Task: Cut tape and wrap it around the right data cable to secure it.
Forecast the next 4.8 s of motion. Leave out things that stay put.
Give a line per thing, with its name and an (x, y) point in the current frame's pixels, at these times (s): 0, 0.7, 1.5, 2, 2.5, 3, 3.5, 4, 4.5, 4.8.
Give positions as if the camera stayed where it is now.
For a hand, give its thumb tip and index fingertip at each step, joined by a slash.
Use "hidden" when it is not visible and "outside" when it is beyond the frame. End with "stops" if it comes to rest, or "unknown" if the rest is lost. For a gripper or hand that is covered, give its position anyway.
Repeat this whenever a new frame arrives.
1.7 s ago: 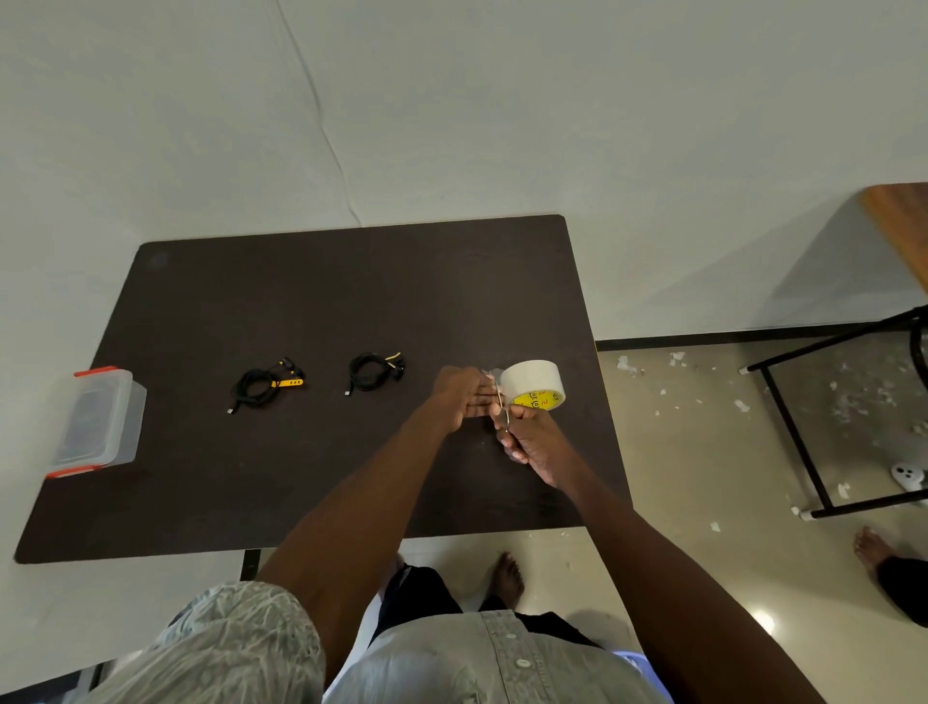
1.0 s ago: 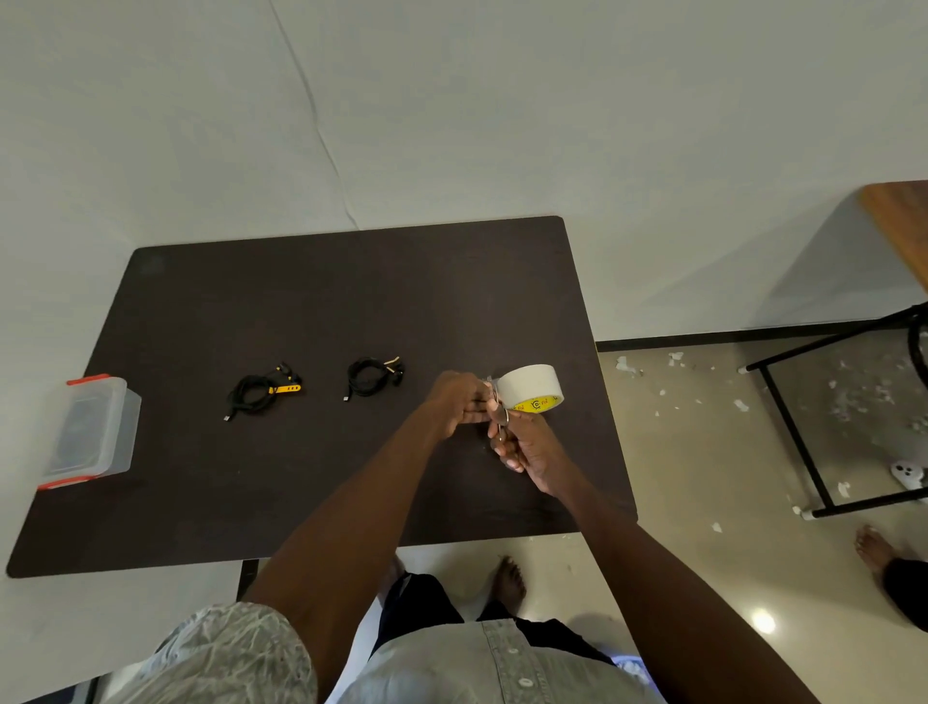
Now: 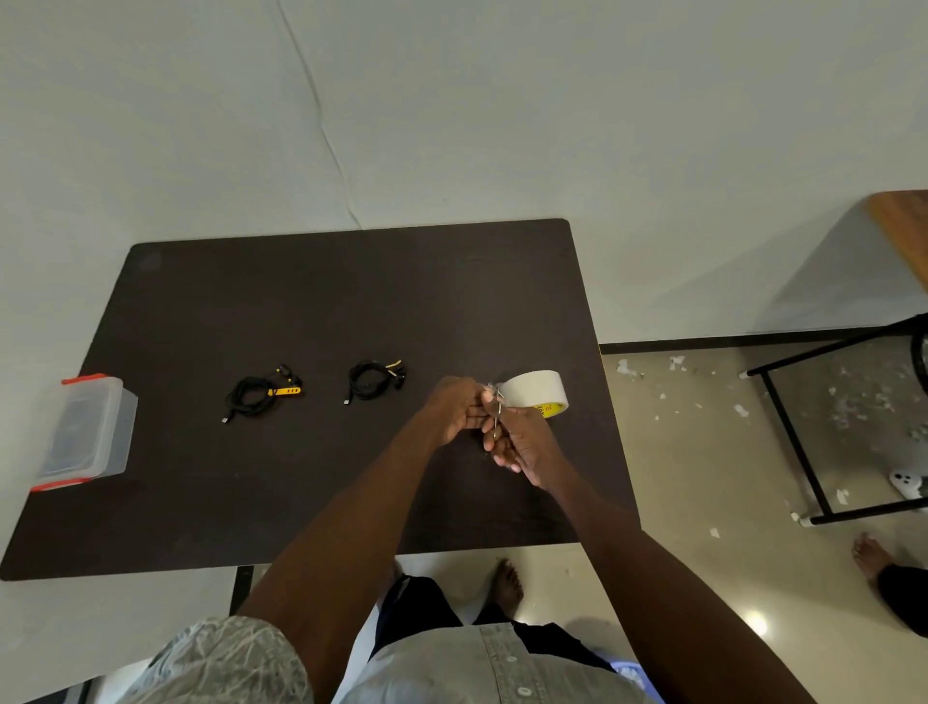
small metal scissors: (497, 412) (500, 418) (512, 450) (506, 446) (508, 438) (500, 440) (500, 455) (499, 456) (503, 450) (503, 464)
right hand: (487, 394)/(486, 431) (489, 412)/(491, 437) (503, 479)/(521, 454) (499, 468)/(513, 454) (514, 457)/(515, 450) (508, 466)/(506, 464) (496, 482)/(506, 459) (498, 479)/(502, 454) (503, 471)/(512, 465) (499, 475)/(516, 466)

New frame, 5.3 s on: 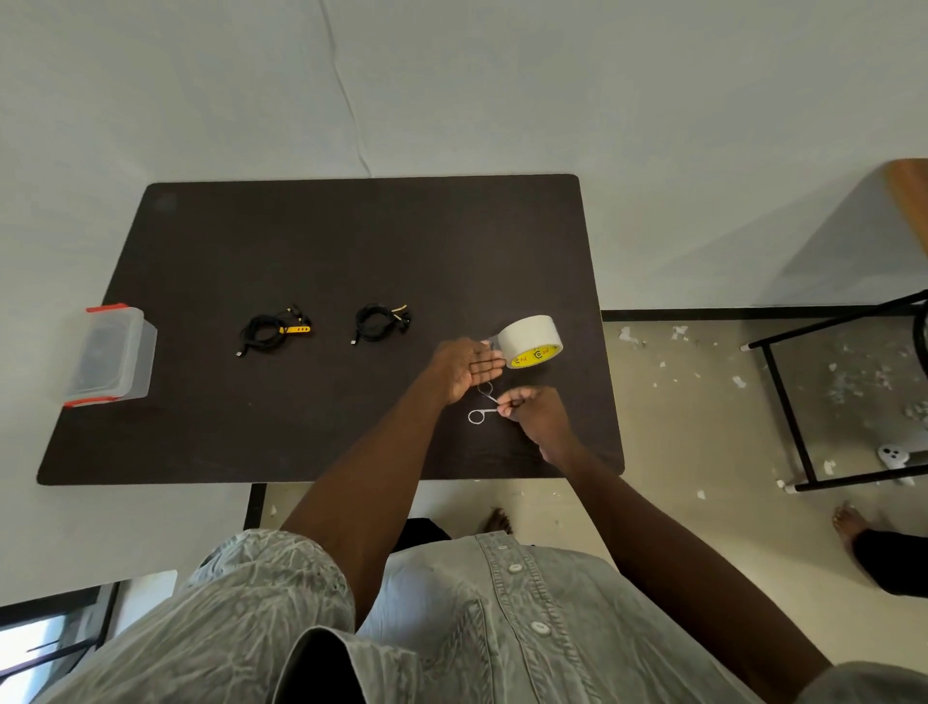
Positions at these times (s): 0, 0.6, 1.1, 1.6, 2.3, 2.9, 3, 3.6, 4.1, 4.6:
piece of clear tape: hidden hidden (466, 329) (433, 322) (323, 306) (306, 292) (310, 296) (378, 301) (377, 291) (366, 297)
left hand: (487, 352)/(495, 355) (478, 353)/(487, 355) (468, 332)/(472, 332) (426, 338)/(434, 334) (321, 315)/(323, 318) (281, 324)/(283, 327) (283, 309)/(288, 314) (362, 310)/(356, 305) (365, 310)/(365, 310) (355, 303)/(351, 297)
right hand: (505, 415)/(498, 405) (551, 349)/(553, 320) (561, 352)/(563, 365) (437, 305)/(438, 333) (326, 297)/(327, 303) (317, 293)/(333, 279) (322, 297)/(343, 280) (398, 303)/(402, 288) (383, 296)/(397, 281) (381, 300)/(385, 284)

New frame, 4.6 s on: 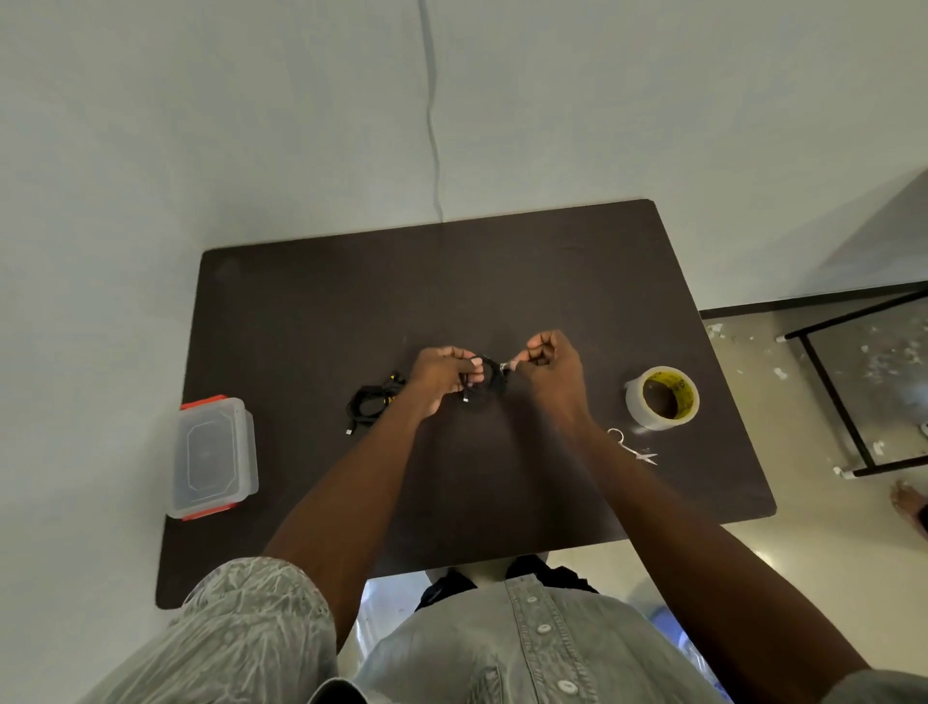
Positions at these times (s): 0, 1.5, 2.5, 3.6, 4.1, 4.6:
coiled black cable with thin yellow tie: (484, 375) (491, 307) (482, 306) (497, 282) (492, 283) (489, 296)
piece of clear tape: (506, 366) (515, 290) hidden hidden hidden hidden
left hand: (478, 368)/(475, 363) (489, 307)/(490, 280) (482, 279)/(491, 282) (491, 257)/(501, 256) (497, 265)/(494, 270) (482, 280)/(489, 277)
right hand: (522, 367)/(527, 351) (519, 300)/(525, 299) (515, 310)/(520, 309) (524, 263)/(527, 265) (508, 266)/(516, 260) (514, 267)/(514, 263)

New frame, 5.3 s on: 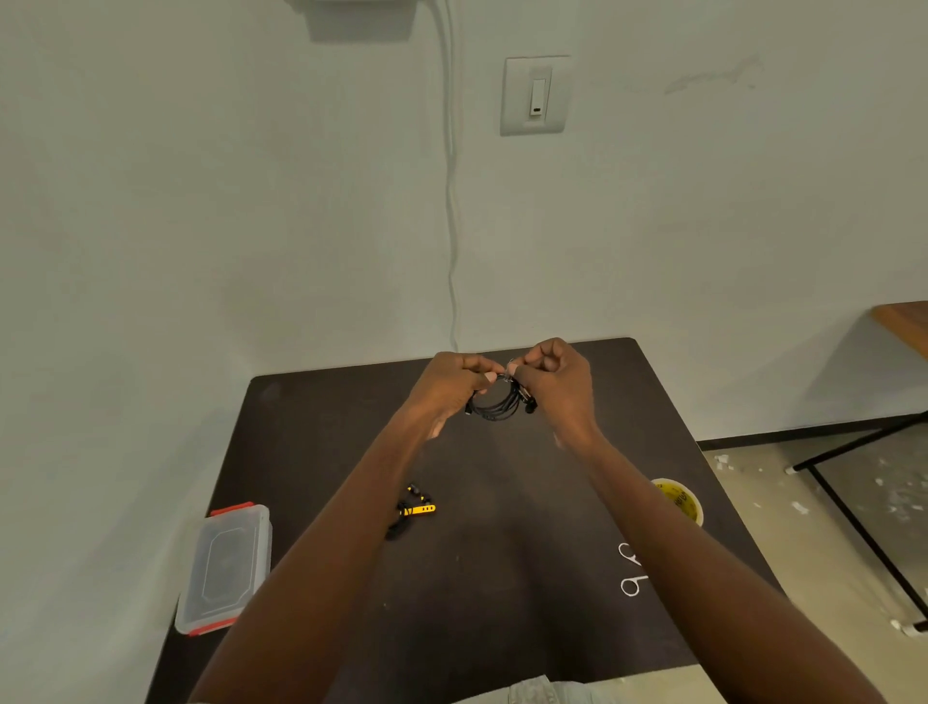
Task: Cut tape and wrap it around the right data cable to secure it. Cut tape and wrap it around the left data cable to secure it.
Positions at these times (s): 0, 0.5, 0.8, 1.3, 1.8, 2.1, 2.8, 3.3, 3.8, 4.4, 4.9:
coiled black cable with thin yellow tie: (499, 399) (500, 399) (499, 399) (492, 391) (490, 396) (486, 398) (471, 412) (479, 428) (491, 460) (509, 473) (516, 475)
left hand: (492, 381)/(505, 374) (502, 381)/(503, 372) (500, 381)/(497, 365) (488, 373)/(492, 367) (489, 375)/(492, 369) (488, 378)/(490, 370) (473, 400)/(471, 393) (483, 416)/(484, 408) (492, 440)/(491, 436) (486, 471)/(483, 466) (485, 490)/(482, 492)
right hand: (514, 368)/(526, 365) (509, 370)/(523, 365) (505, 375)/(517, 368) (516, 364)/(508, 360) (494, 381)/(492, 381) (493, 386)/(490, 392) (486, 411)/(487, 403) (495, 416)/(492, 410) (497, 442)/(494, 447) (529, 457)/(523, 461) (544, 469)/(539, 464)

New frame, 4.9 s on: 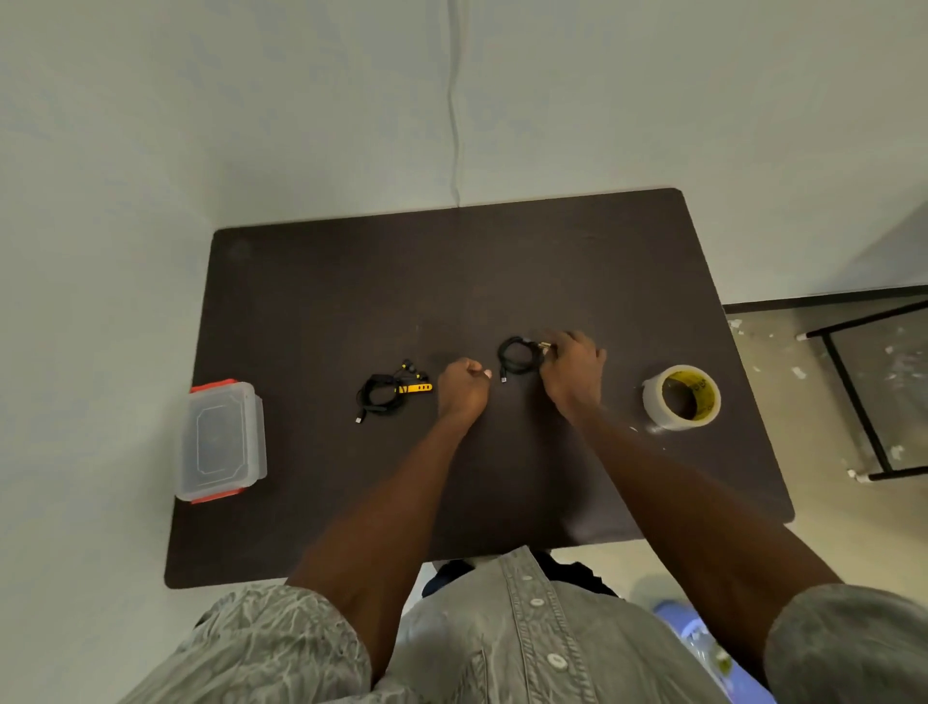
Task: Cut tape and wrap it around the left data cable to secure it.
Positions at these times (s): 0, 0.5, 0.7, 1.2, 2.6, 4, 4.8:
roll of clear tape with yellow core: (682, 398) (682, 398) (682, 398) (693, 399) (665, 404) stops
small metal scissors: (640, 455) (640, 455) (640, 455) (640, 455) (640, 455) (650, 450) (661, 452)
left hand: (487, 374)/(484, 374) (575, 407)/(583, 416) (622, 411)/(629, 420) (601, 415)/(607, 421) (642, 418)/(643, 420) (627, 413)/(625, 412) (624, 413)/(625, 408)
right hand: (555, 355)/(549, 347) (680, 360)/(683, 368) (745, 370)/(750, 379) (701, 392)/(733, 387) (679, 416)/(688, 398) (672, 491)/(652, 471) (658, 471)/(675, 456)

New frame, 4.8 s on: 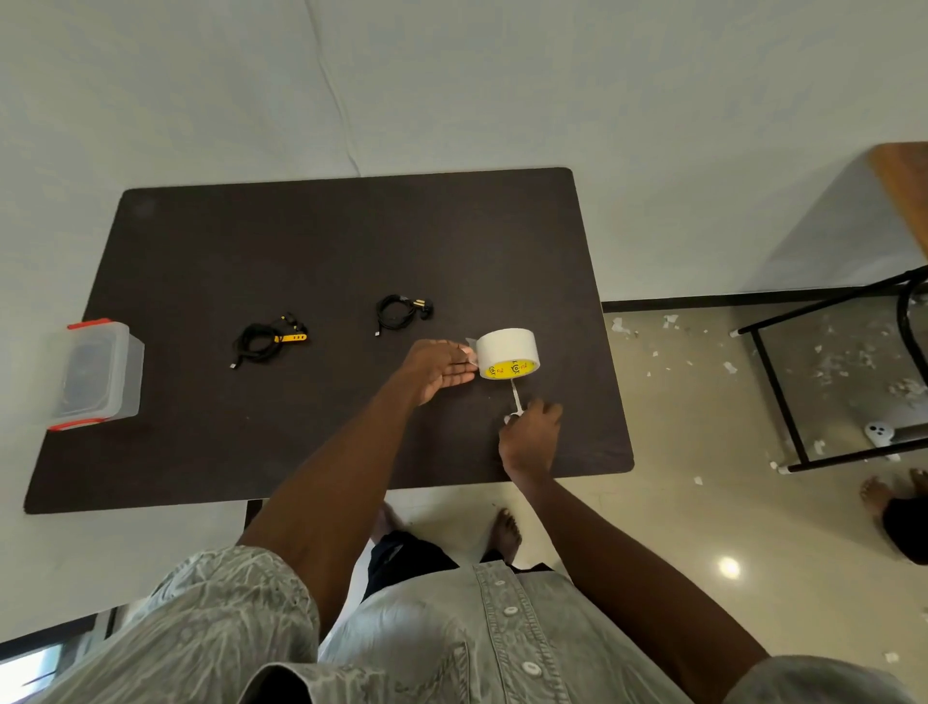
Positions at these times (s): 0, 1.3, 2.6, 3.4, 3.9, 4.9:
roll of clear tape with yellow core: (508, 353) (513, 355) (511, 351) (533, 358) stops
small metal scissors: (516, 405) (554, 403) (539, 344) (561, 361) (526, 404) (509, 383)
left hand: (468, 360)/(471, 356) (473, 360)/(476, 356) (472, 360)/(474, 358) (490, 371)/(494, 367) (497, 366)/(499, 361) (495, 364)/(500, 361)
right hand: (507, 420)/(527, 408) (546, 417)/(554, 397) (539, 358)/(545, 341) (553, 375)/(564, 364) (505, 400)/(510, 415) (496, 384)/(488, 399)

